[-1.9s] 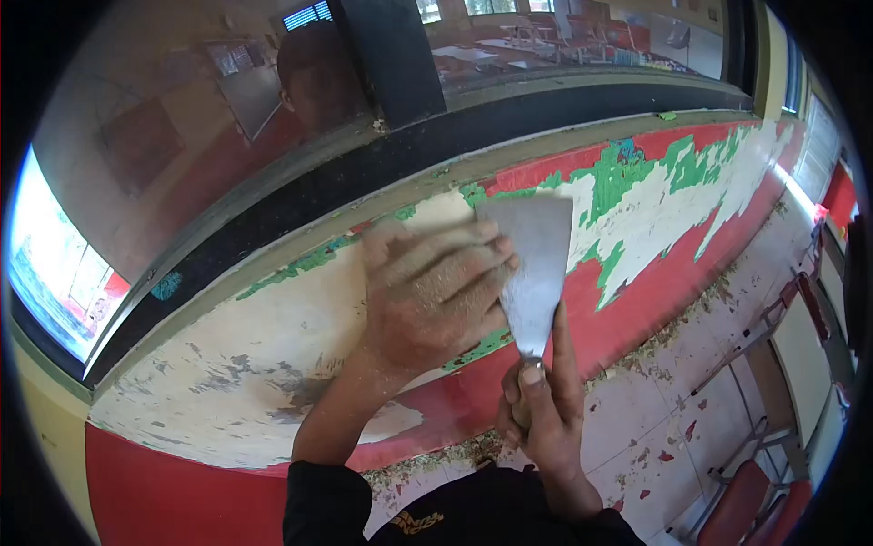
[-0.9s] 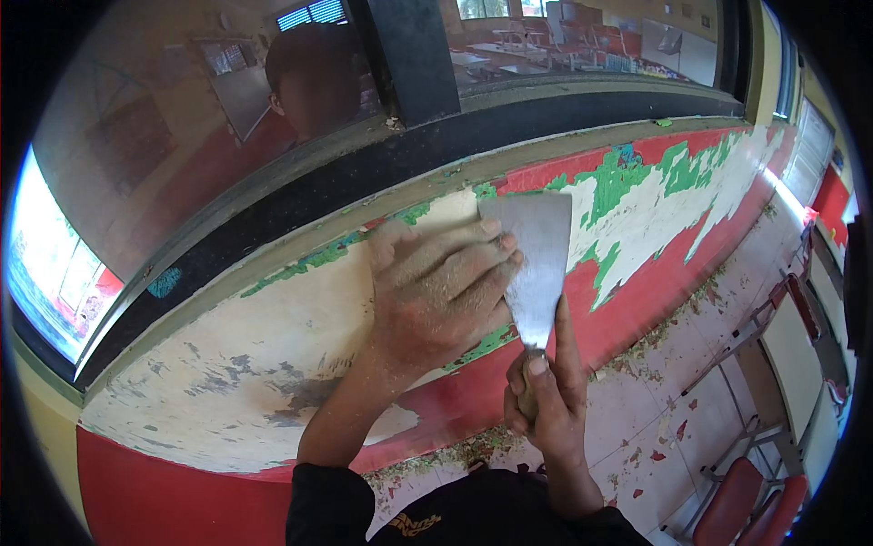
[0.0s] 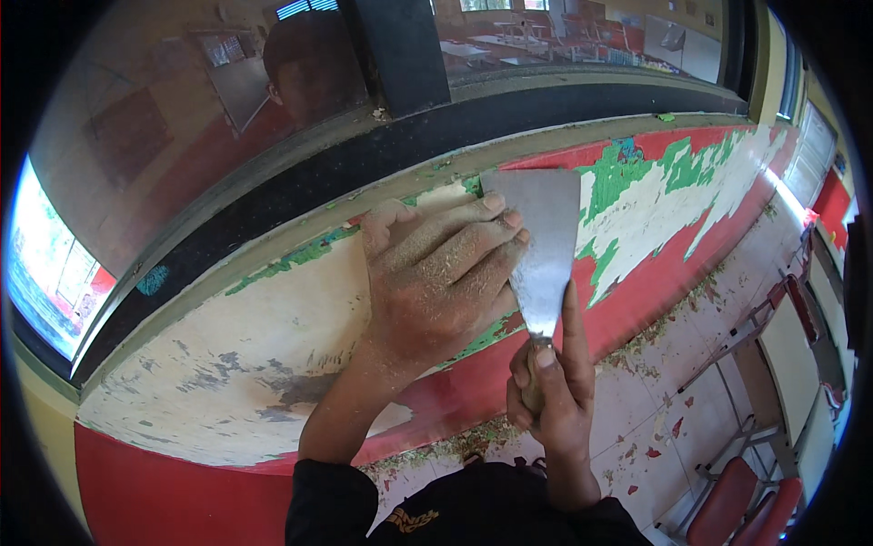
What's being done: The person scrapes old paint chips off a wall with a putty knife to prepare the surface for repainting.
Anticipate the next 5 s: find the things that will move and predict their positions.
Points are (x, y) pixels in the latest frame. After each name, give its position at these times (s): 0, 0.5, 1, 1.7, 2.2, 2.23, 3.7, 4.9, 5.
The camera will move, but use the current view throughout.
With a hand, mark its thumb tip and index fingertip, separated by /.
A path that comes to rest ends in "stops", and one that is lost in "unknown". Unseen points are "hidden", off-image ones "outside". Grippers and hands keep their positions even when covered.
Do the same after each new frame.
metal putty knife: (539, 281) (543, 289) (548, 295) (558, 294) (555, 288) (557, 295) (552, 290) (562, 279) (566, 296)
left hand: (510, 276)/(517, 251) (512, 289)/(521, 261) (519, 293)/(525, 270) (518, 281)/(532, 263) (524, 280)/(527, 266) (523, 281)/(526, 267) (510, 277)/(519, 263) (530, 258)/(536, 260) (533, 272)/(538, 272)
right hand: (542, 358)/(567, 295) (548, 350)/(567, 292) (552, 359)/(570, 301) (569, 357)/(585, 296) (569, 353)/(583, 292) (568, 356)/(582, 294) (564, 352)/(578, 286) (573, 345)/(585, 284) (578, 353)/(589, 291)

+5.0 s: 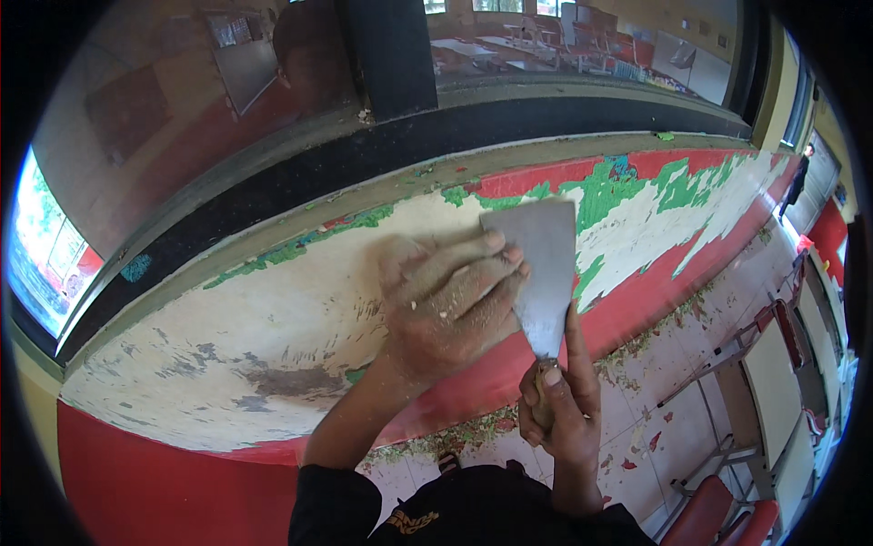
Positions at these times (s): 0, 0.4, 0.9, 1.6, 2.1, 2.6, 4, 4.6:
metal putty knife: (542, 307) (538, 287) (542, 297) (545, 308) (551, 297) (554, 292) (572, 287) (555, 283)
left hand: (509, 281)/(514, 282) (506, 266)/(510, 272) (517, 269)/(516, 272) (517, 288)/(518, 284) (520, 276)/(523, 275) (523, 280)/(534, 269) (527, 277)/(535, 258) (517, 273)/(526, 259)
right hand: (550, 366)/(567, 303) (545, 355)/(561, 295) (553, 354)/(564, 296) (555, 365)/(568, 305) (559, 356)/(571, 295) (568, 350)/(576, 294) (582, 348)/(588, 282) (568, 345)/(572, 283)

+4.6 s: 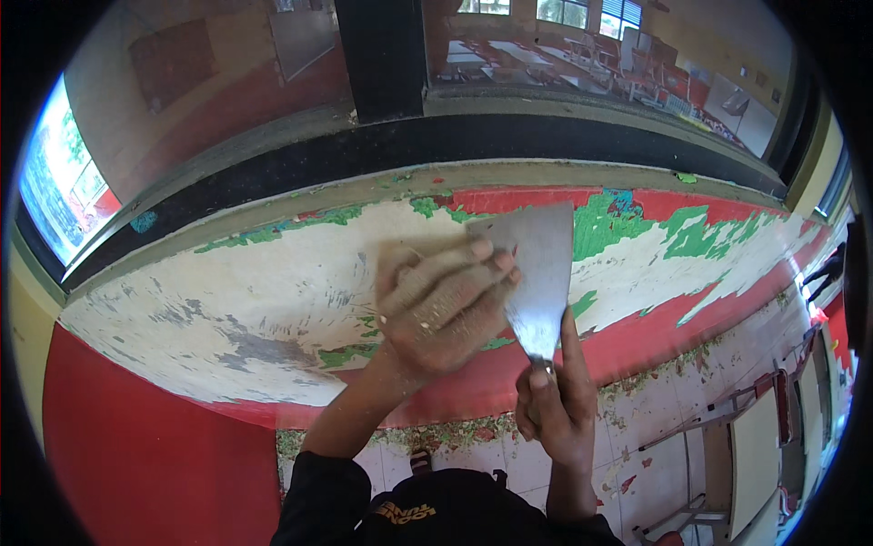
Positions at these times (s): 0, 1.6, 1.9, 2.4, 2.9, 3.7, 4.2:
metal putty knife: (535, 310) (532, 311) (534, 292) (538, 314) (541, 321) (548, 325) (550, 326)
left hand: (495, 292)/(505, 280) (501, 283)/(508, 280) (503, 272)/(507, 267) (509, 292)/(516, 283) (514, 291)/(521, 287) (522, 292)/(528, 291) (521, 283)/(522, 287)
right hand: (537, 375)/(558, 313) (531, 375)/(557, 316) (533, 369)/(566, 304) (535, 379)/(562, 321) (536, 381)/(564, 323) (547, 384)/(575, 326) (549, 380)/(577, 320)

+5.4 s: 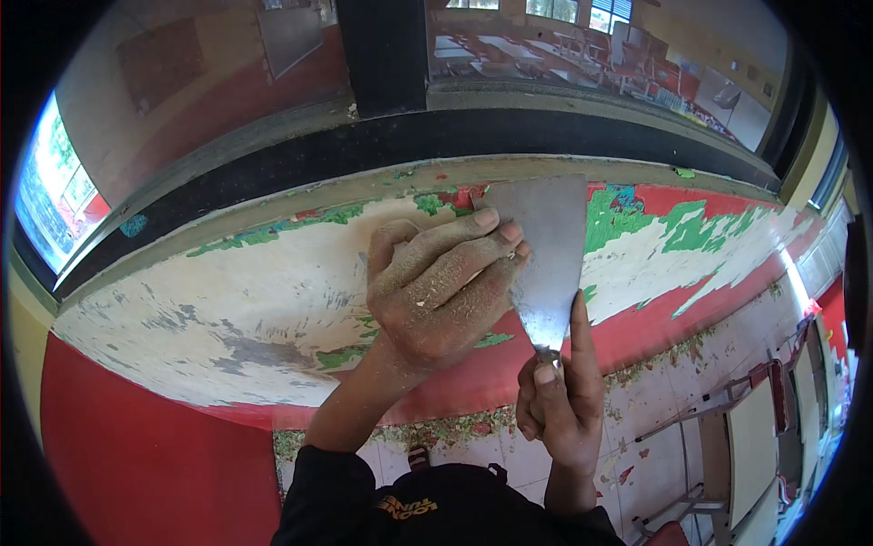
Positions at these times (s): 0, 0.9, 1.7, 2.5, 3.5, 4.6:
metal putty knife: (543, 292) (538, 320) (535, 322) (531, 315) (579, 384) (600, 314)
left hand: (502, 268)/(512, 269) (499, 290)/(498, 291) (498, 289)/(507, 282) (494, 280)/(502, 275) (450, 214)/(452, 206) (500, 330)/(520, 314)
right hand: (546, 372)/(574, 307) (535, 389)/(567, 321) (536, 389)/(567, 324) (529, 382)/(560, 314) (567, 418)/(583, 388) (582, 372)/(598, 320)

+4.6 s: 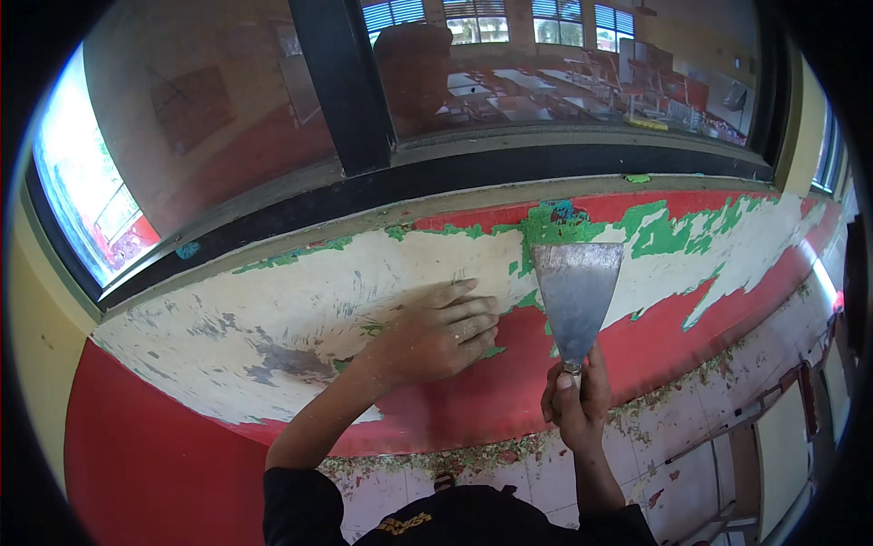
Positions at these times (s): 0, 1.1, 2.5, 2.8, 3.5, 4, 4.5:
metal putty knife: (576, 321) (559, 309) (559, 304) (561, 309) (555, 310) (559, 309) (566, 315)
left hand: (481, 339)/(497, 323) (532, 284)/(535, 285) (526, 290)/(535, 284) (524, 286)/(534, 282) (521, 292)/(527, 288) (523, 293)/(534, 282) (528, 293)/(542, 284)
right hand: (561, 376)/(576, 327) (560, 365)/(581, 318) (565, 359)/(582, 314) (565, 362)/(582, 312) (561, 367)/(579, 321) (564, 363)/(581, 316) (572, 364)/(591, 318)

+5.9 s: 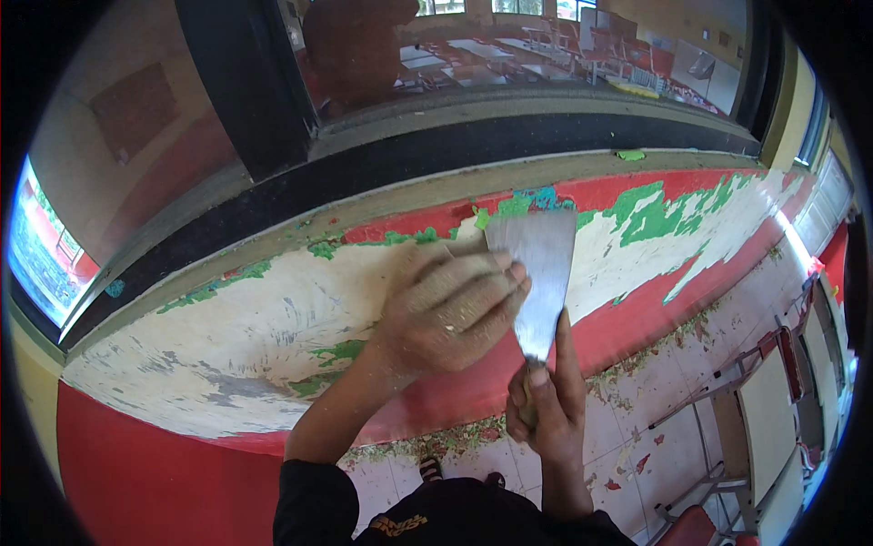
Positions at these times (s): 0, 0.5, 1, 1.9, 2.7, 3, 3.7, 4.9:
metal putty knife: (535, 310) (538, 315) (537, 313) (565, 326) (571, 337) (569, 345) (556, 231) (554, 241)
left hand: (498, 300)/(516, 291) (509, 299)/(520, 290) (506, 295)/(521, 286) (473, 305)/(481, 288) (373, 235)/(374, 227) (446, 297)/(458, 276) (444, 176)/(432, 175) (430, 244)/(434, 226)
right hand: (538, 373)/(558, 316) (542, 374)/(560, 316) (544, 367)/(564, 306) (558, 378)/(577, 323) (572, 390)/(591, 334) (573, 399)/(589, 340) (555, 301)/(576, 232) (545, 293)/(572, 232)

